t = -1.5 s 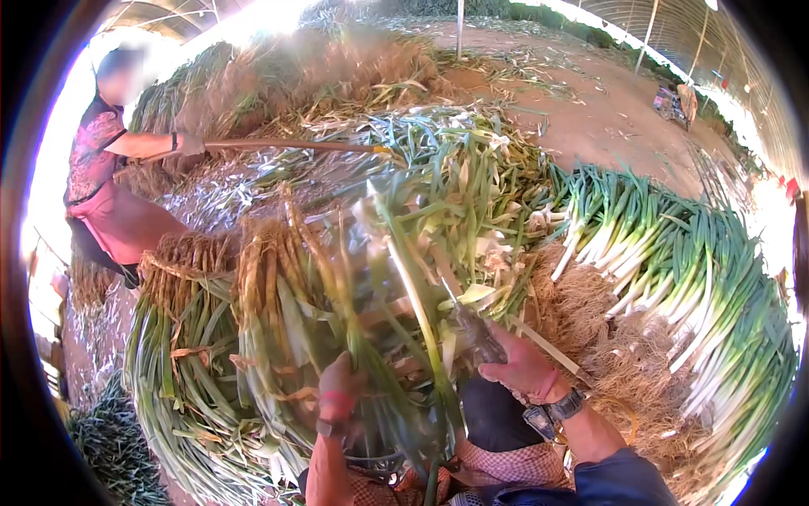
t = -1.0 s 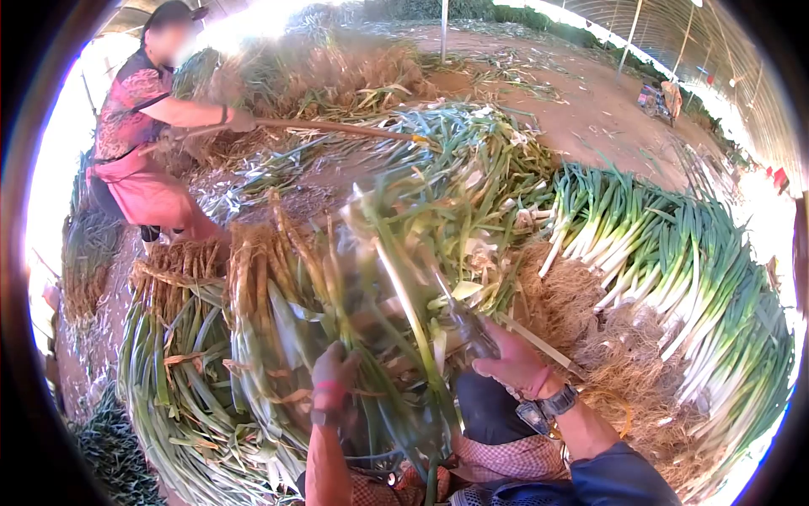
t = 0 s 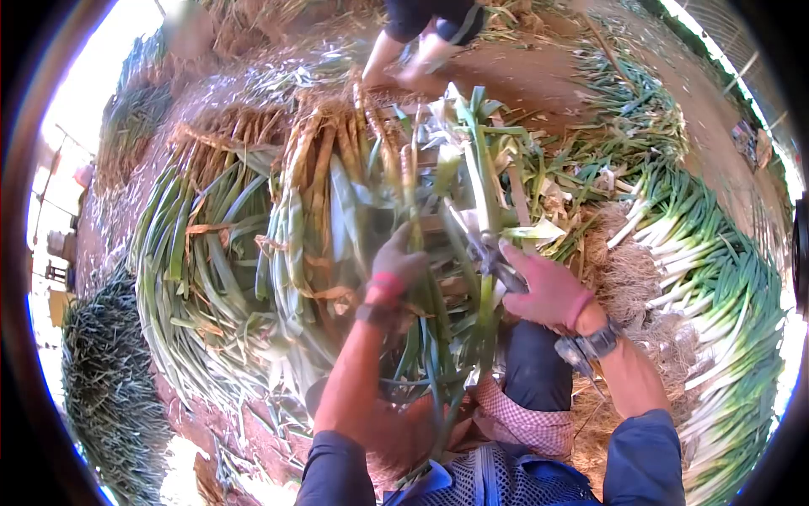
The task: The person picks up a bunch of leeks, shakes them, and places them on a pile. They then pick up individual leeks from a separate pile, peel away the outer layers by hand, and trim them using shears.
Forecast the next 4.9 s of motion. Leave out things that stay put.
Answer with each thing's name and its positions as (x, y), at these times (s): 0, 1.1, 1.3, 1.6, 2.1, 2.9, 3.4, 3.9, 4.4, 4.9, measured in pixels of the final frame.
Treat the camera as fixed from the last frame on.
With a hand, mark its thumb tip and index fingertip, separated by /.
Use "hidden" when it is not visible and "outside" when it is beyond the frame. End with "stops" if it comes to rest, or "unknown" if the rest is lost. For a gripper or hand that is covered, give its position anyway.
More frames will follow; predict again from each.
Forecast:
air blow gun with metal nozzle: (490, 257) (432, 193) (445, 221) (443, 227) (448, 245) (512, 232) (467, 267) (427, 199) (437, 201) (431, 191)
slender leek with bent stalk: (410, 215) (406, 213) (412, 217) (414, 231) (413, 230) (465, 251) (462, 261) stops
long leek with loose sheath: (386, 158) (386, 158) (386, 158) (386, 158) (386, 158) (386, 158) (404, 205) (403, 213) (417, 227) (419, 230)
left hand: (421, 253)/(403, 220) (418, 255)/(403, 225) (425, 264)/(413, 234) (428, 277)/(418, 249) (431, 275)/(417, 246) (469, 295)/(465, 278) (418, 234)/(400, 231) (415, 253)/(408, 242) (433, 278)/(420, 265) (437, 290)/(422, 283)
right hand: (512, 295)/(509, 242) (443, 216)/(446, 183) (460, 245)/(458, 206) (456, 251)/(454, 209) (469, 269)/(463, 225) (521, 268)/(521, 221) (495, 290)/(477, 246) (442, 218)/(436, 183) (455, 222)/(451, 190) (450, 212)/(446, 178)

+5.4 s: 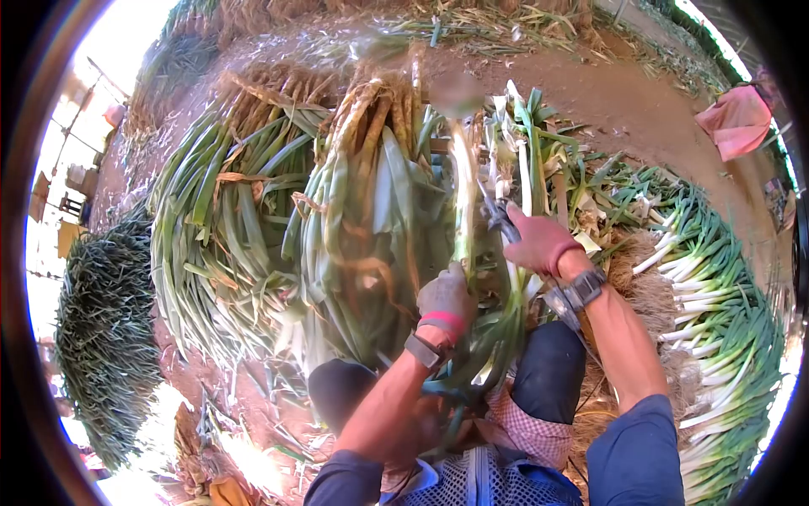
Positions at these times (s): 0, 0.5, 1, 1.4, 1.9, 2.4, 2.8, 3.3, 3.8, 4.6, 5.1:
air blow gun with metal nozzle: (502, 220) (514, 308) (485, 235) (476, 228) (555, 261) (551, 289) (551, 262) (585, 233) (557, 277) (551, 263) (559, 264)
long leek with loose sheath: (464, 215) (460, 239) (460, 256) (460, 261) (509, 277) (550, 304) (558, 309) (566, 259) (549, 221) stops
left hand: (472, 281)/(455, 274) (473, 295)/(452, 257) (468, 325)/(453, 303) (470, 331)/(455, 297) (498, 360)/(492, 325) (545, 391)/(541, 353) (557, 407)/(552, 365) (559, 329)/(545, 297) (470, 233)/(454, 224) (474, 237)/(460, 220) (462, 165)/(463, 167)
right hand: (516, 247)/(516, 216) (532, 342)/(529, 283) (500, 259)/(497, 214) (493, 252)/(491, 214) (560, 297)/(569, 244) (567, 323)/(565, 269) (564, 290)/(563, 244) (594, 260)/(597, 217) (570, 310)/(568, 258) (564, 293)/(559, 243) (573, 297)/(565, 247)

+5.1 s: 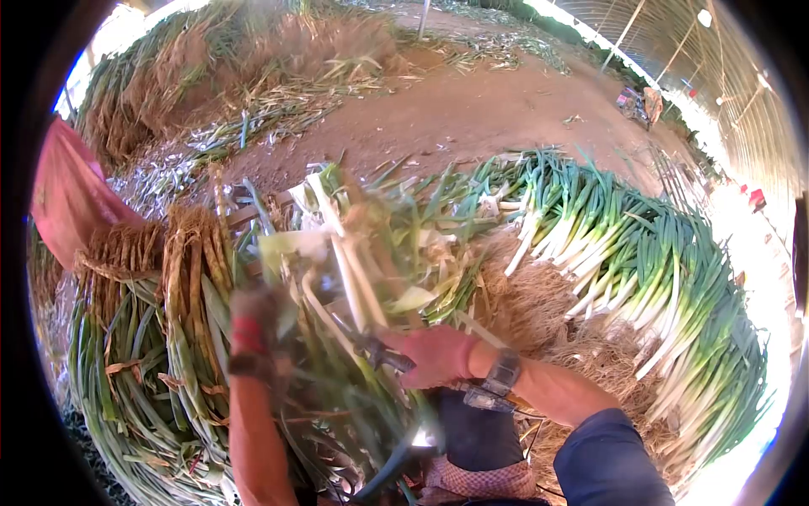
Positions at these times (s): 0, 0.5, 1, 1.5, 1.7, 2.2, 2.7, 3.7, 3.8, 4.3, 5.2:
air blow gun with metal nozzle: (382, 352) (368, 347) (338, 347) (321, 331) (359, 401) (310, 326) (300, 304) (333, 329) (353, 356) (334, 338) (370, 341)
straight leek: (295, 327) (300, 325) (299, 317) (299, 331) (298, 333) (299, 333) (299, 334) (315, 340) (314, 341) (309, 341) (299, 325)
left hand: (269, 288)/(271, 290) (321, 350)/(315, 352) (326, 355)/(314, 349) (333, 386)/(309, 372) (334, 382)/(309, 374) (333, 381)/(312, 375) (332, 382)/(314, 373) (346, 395)/(333, 384) (345, 394)/(333, 383) (340, 392)/(331, 384) (332, 380)/(317, 379)
right hand: (408, 377)/(384, 328) (392, 375)/(369, 327) (364, 371)/(345, 324) (343, 353)/(329, 313) (383, 423)/(359, 378) (329, 349)/(317, 305) (319, 324)/(308, 284) (355, 350)/(339, 307) (379, 376)/(356, 333) (358, 360)/(339, 316) (401, 376)/(371, 327)

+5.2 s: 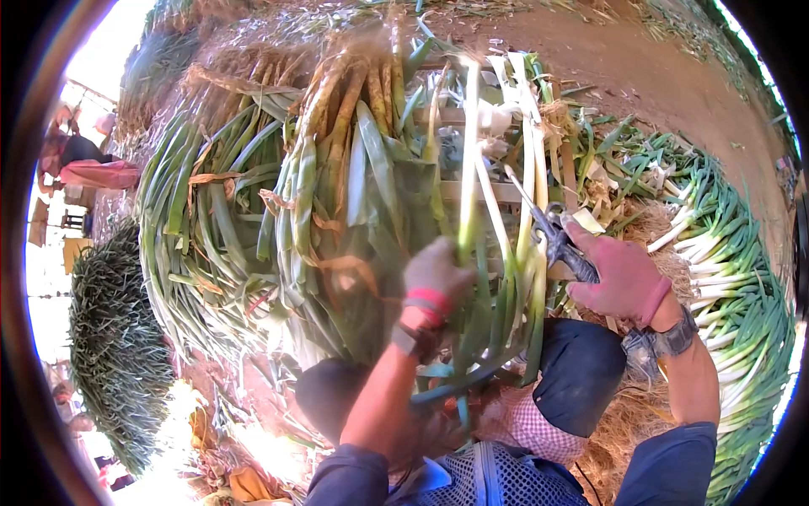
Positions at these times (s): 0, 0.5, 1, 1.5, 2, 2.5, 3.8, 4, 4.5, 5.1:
air blow gun with metal nozzle: (559, 243) (530, 237) (498, 187) (519, 209) (540, 200) (528, 222) (453, 105) (442, 82) (474, 146) (492, 222)
small thin leek: (432, 145) (430, 122) (431, 126) (456, 125) (439, 6) hidden hidden hidden hidden hidden
thick leek: (398, 95) (398, 95) (398, 95) (398, 95) (398, 95) (410, 105) (427, 92) (425, 93) (423, 106) (437, 142)
left hand: (476, 265)/(457, 256) (445, 155)/(435, 147) (447, 168)/(436, 167) (452, 161)/(442, 166) (451, 71)/(423, 54) (421, 172)/(414, 176) (453, 148)/(421, 141) (454, 151)/(427, 150) (444, 158)/(432, 163) (455, 207)/(436, 208)
right hand: (574, 296)/(564, 228) (548, 278)/(543, 215) (518, 216)/(506, 170) (544, 239)/(530, 192) (555, 239)/(546, 182) (550, 261)/(541, 204) (464, 127)/(461, 92) (455, 102)/(454, 74) (490, 170)/(482, 133) (517, 254)/(507, 204)

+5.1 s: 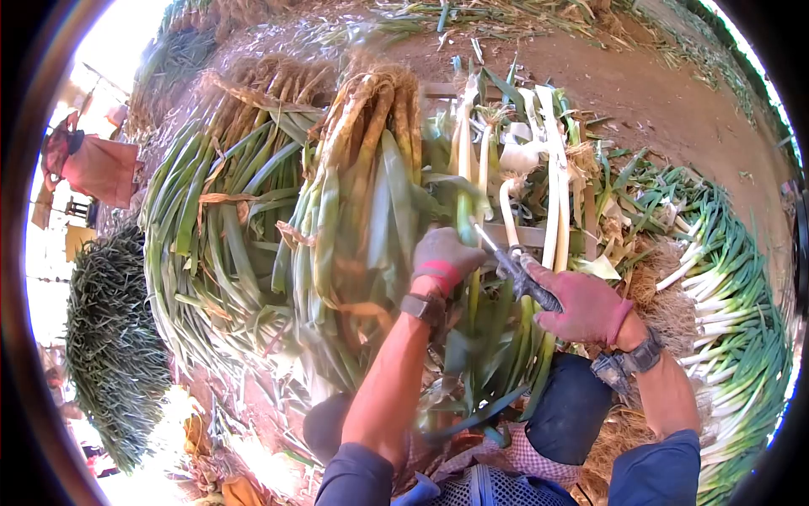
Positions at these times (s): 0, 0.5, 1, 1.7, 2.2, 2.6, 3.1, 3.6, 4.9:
air blow gun with metal nozzle: (520, 276) (508, 177) (497, 225) (528, 293) (470, 298) (392, 325) (381, 333) (378, 257) (443, 283)
thick leek: (465, 183) (473, 212) (469, 209) (498, 237) stops
bunch of unpeeled leeks: (354, 215) (354, 215) (354, 215) (350, 227) (349, 225) (317, 242) stops
leek with pale green neck: hidden hidden hidden hidden hidden (325, 201) (324, 216) (327, 215) (364, 189)
left hand: (481, 254)/(460, 252) (485, 279)/(461, 268) (490, 291)/(466, 279) (453, 294)/(434, 272) (348, 249)/(326, 230) (346, 259)/(324, 239) (342, 257)/(320, 236) (348, 258)/(326, 238) (395, 251)/(374, 240)
right hand: (542, 310)/(535, 257) (518, 209)/(517, 165) (513, 255)/(510, 205) (540, 333)/(540, 267) (486, 347)/(481, 271) (411, 366)/(408, 291) (399, 372)/(401, 297) (382, 293)/(390, 222) (460, 338)/(459, 255)

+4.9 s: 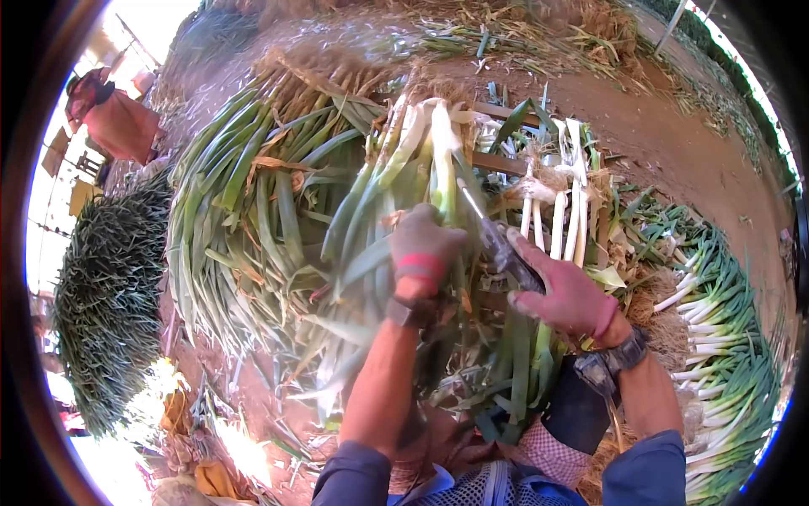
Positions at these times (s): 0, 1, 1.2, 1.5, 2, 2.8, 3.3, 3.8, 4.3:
air blow gun with metal nozzle: (504, 253) (542, 252) (531, 240) (527, 222) (472, 156) (527, 256) (540, 263) (533, 264) (478, 267)
leek with pale green neck: (444, 171) (477, 174) (479, 184) (482, 183) (479, 185) (524, 203) stops
leek with blue-green leaves: (394, 162) (394, 162) (394, 162) (394, 162) (394, 162) (383, 180) (375, 178) (395, 180) (396, 162)
left hand: (456, 230)/(435, 220) (489, 224)/(475, 214) (515, 251)/(506, 245) (486, 218)/(473, 215) (497, 258)/(474, 216) (377, 200)/(362, 199) (365, 199)/(344, 197) (405, 229)/(386, 234) (418, 209)/(385, 197)
right hand: (517, 297)/(516, 234) (550, 294)/(550, 240) (543, 272)/(542, 215) (537, 250)/(534, 200) (486, 178)/(484, 143) (541, 289)/(539, 231) (542, 296)/(549, 241) (530, 303)/(533, 244) (487, 308)/(489, 244)

